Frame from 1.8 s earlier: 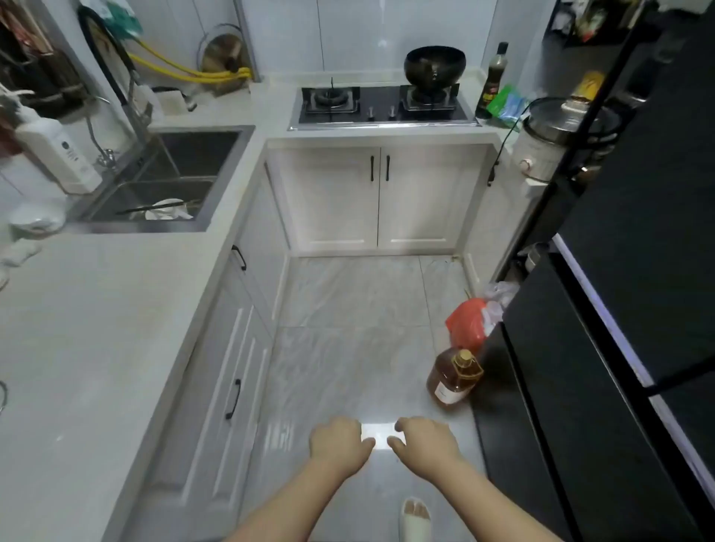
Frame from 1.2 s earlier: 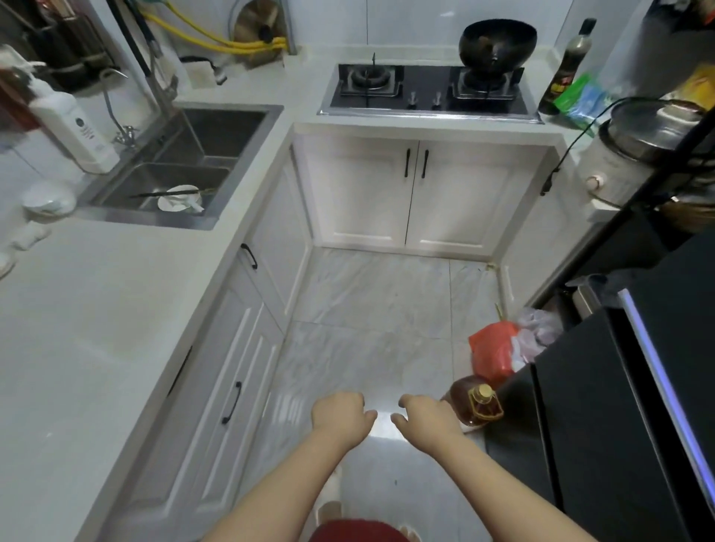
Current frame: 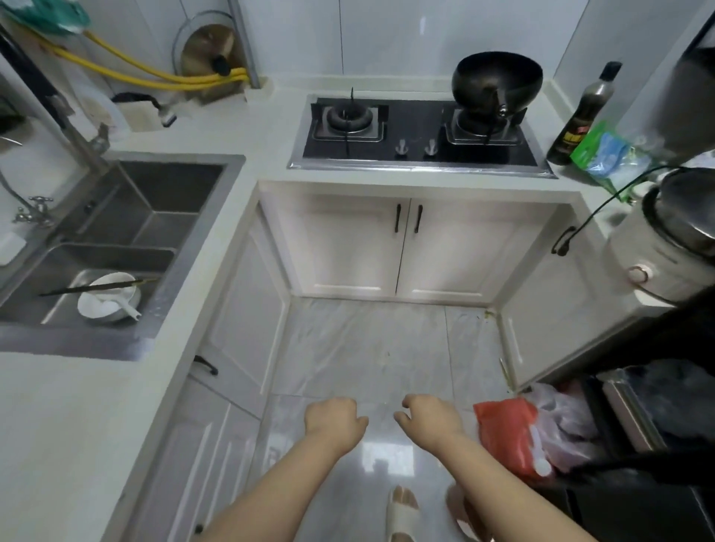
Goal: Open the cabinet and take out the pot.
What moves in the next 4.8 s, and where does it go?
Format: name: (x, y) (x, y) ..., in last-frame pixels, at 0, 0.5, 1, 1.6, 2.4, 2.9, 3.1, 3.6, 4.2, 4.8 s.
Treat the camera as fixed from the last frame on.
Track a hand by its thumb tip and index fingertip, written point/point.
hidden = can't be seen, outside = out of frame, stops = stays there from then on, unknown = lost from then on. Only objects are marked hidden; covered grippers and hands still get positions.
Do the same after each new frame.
white cabinet door: (341, 248) (341, 248) (341, 248) (341, 248) (341, 248) (345, 251) (346, 245) (342, 243) (325, 249) (282, 263)
left hand: (362, 411)/(346, 414) (365, 343)/(351, 349) (340, 280)/(329, 286) (366, 247)/(356, 256) (391, 217)/(385, 216) (393, 223)/(393, 223) (394, 224)/(397, 221) (389, 238)/(390, 246) (354, 232)/(343, 222) (293, 263)/(290, 252)
right hand: (398, 406)/(407, 404) (398, 339)/(405, 340) (369, 281)/(379, 285) (396, 246)/(402, 252) (396, 214)/(401, 216) (406, 218)/(402, 217) (400, 223)/(400, 215) (397, 224)/(400, 221) (381, 247)/(376, 246) (288, 297)/(291, 289)

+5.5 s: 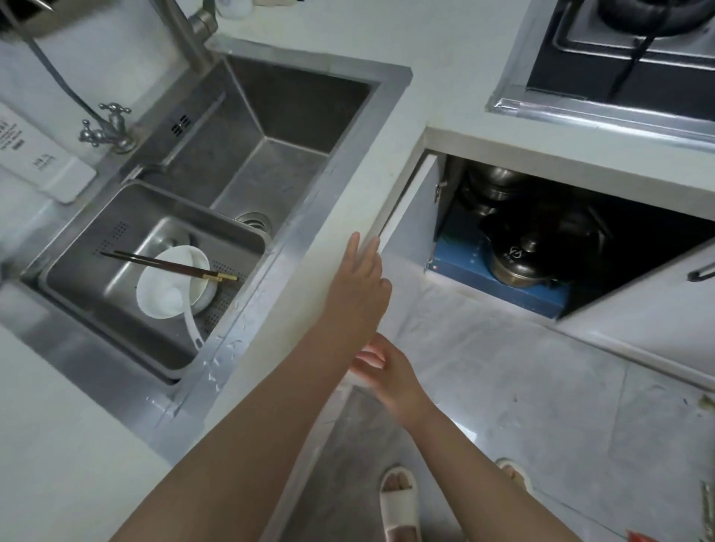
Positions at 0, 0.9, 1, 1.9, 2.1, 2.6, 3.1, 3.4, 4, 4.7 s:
white cabinet door: (402, 251) (435, 265) stops
steel pot with black handles: (525, 262) (525, 262) (525, 262) (525, 262) (525, 262) (516, 268) (517, 269) (515, 270) (512, 274) (510, 312)
brown glass lid with logo: (530, 247) (530, 247) (530, 247) (530, 247) (530, 247) (524, 253) (525, 253) (523, 255) (520, 258) (518, 291)
left hand: (373, 294)/(370, 283) (512, 313)/(495, 291) (519, 310)/(502, 292) (492, 281)/(483, 268) (492, 270)/(480, 256) (504, 257)/(499, 246) (508, 257)/(500, 243) (500, 253)/(494, 245) (500, 254)/(497, 244) (494, 294)/(488, 277)
right hand: (341, 357)/(348, 334) (551, 320)/(551, 309) (554, 316)/(555, 306) (527, 291)/(538, 294) (528, 283)/(542, 285) (530, 274)/(550, 274) (524, 274)/(552, 269) (518, 278)/(549, 274) (518, 280)/(547, 270) (532, 317)/(558, 297)

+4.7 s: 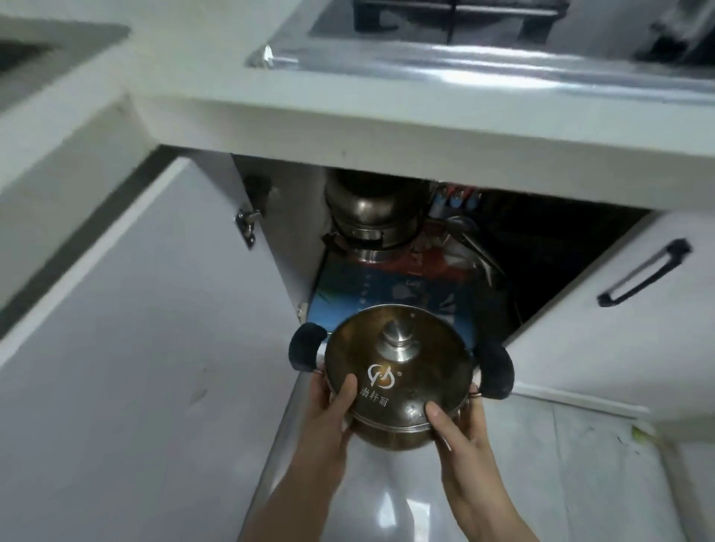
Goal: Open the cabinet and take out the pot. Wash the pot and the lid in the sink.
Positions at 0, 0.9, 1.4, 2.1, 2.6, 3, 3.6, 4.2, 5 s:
steel pot with black handles: (397, 397) (474, 163) hidden outside outside outside outside outside outside
brown glass lid with logo: (398, 363) hidden hidden outside outside outside outside outside outside

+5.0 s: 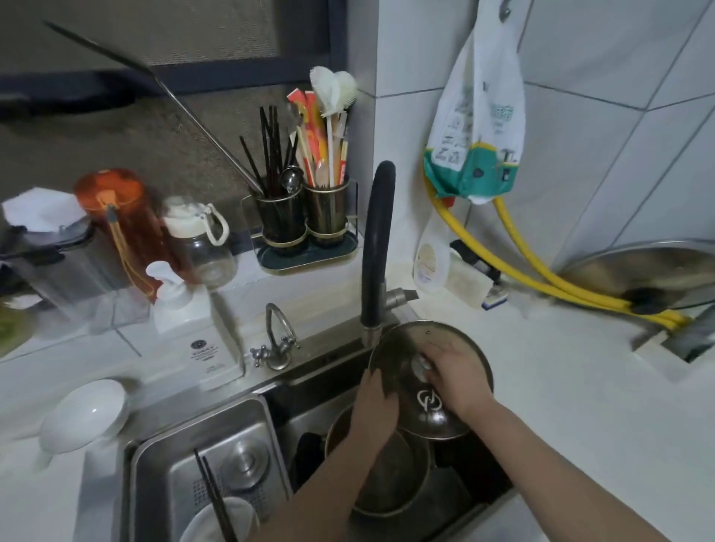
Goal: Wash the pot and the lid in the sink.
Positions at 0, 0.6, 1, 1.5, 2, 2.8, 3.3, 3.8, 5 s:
brown glass lid with logo: (430, 378) (487, 369) (494, 366) stops
left hand: (393, 388)/(382, 368) (467, 372)/(449, 346) (478, 376)/(456, 347) (451, 395)/(437, 362) (358, 451)/(348, 411) (347, 471)/(326, 442) (342, 475)/(322, 447) (341, 473)/(322, 447) (332, 431)/(331, 401)
right hand: (429, 367)/(415, 343) (500, 360)/(493, 356) (500, 353)/(490, 350) (481, 350)/(478, 342) (402, 340)/(396, 313) (398, 333)/(400, 299) (399, 329)/(402, 294) (401, 329)/(403, 297) (408, 420)/(393, 391)

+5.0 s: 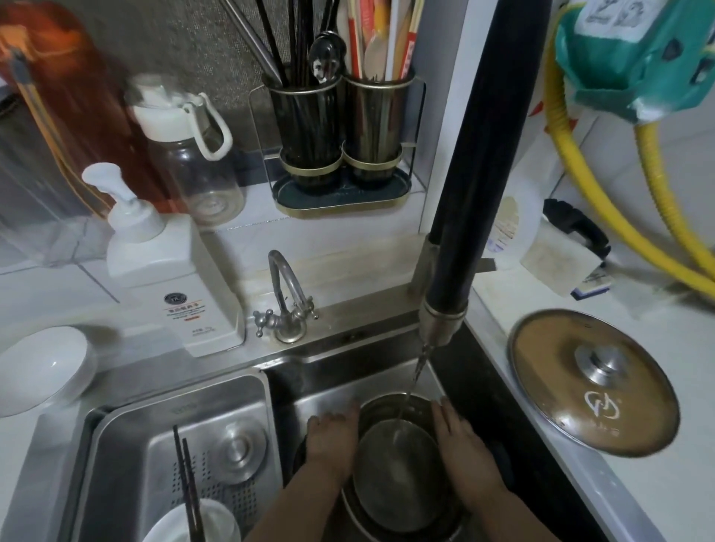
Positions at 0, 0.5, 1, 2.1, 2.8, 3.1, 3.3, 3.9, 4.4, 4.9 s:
steel pot with black handles: (402, 469) (406, 488) (395, 489) (348, 446) (392, 465) (381, 445) (369, 441) (379, 438) (401, 443) (391, 442)
left hand: (348, 429)/(352, 390) (359, 421)/(347, 415) (316, 411)/(282, 445) (252, 443)/(246, 394) (288, 478)/(311, 442) (301, 452)/(305, 405) (287, 439)/(289, 424) (293, 401)/(299, 370) (311, 450)/(321, 413) (303, 447)/(316, 429)
right hand: (451, 433)/(434, 390) (448, 431)/(425, 386) (430, 379)/(422, 384) (415, 426)/(408, 416) (448, 392)/(440, 377) (442, 423)/(436, 399) (435, 380)/(424, 366) (432, 388)/(422, 375) (472, 370)/(453, 356) (448, 353)/(432, 357)

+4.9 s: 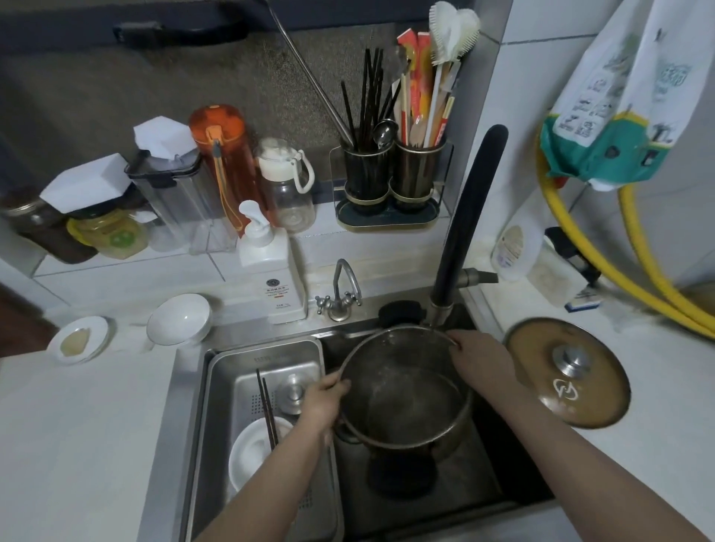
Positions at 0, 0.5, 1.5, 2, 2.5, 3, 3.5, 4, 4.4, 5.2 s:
steel pot with black handles: (404, 391) (425, 384) (414, 386) (415, 414) (411, 412) (413, 392) (428, 377) (470, 384) (476, 401) (411, 423)
left hand: (348, 385)/(356, 377) (381, 348)/(391, 325) (389, 315)/(390, 307) (413, 379)/(398, 369) (410, 355)/(390, 366) (374, 359)/(357, 326) (389, 359)/(389, 345) (427, 372)/(436, 361) (425, 387)/(432, 393) (362, 347)/(345, 323)
right hand: (448, 336)/(438, 339) (472, 363)/(466, 349) (461, 378)/(454, 363) (453, 400)/(442, 390) (443, 400)/(443, 407) (468, 380)/(456, 361) (474, 346)/(465, 317) (474, 332)/(474, 303) (483, 326)/(494, 311) (442, 381)/(437, 373)

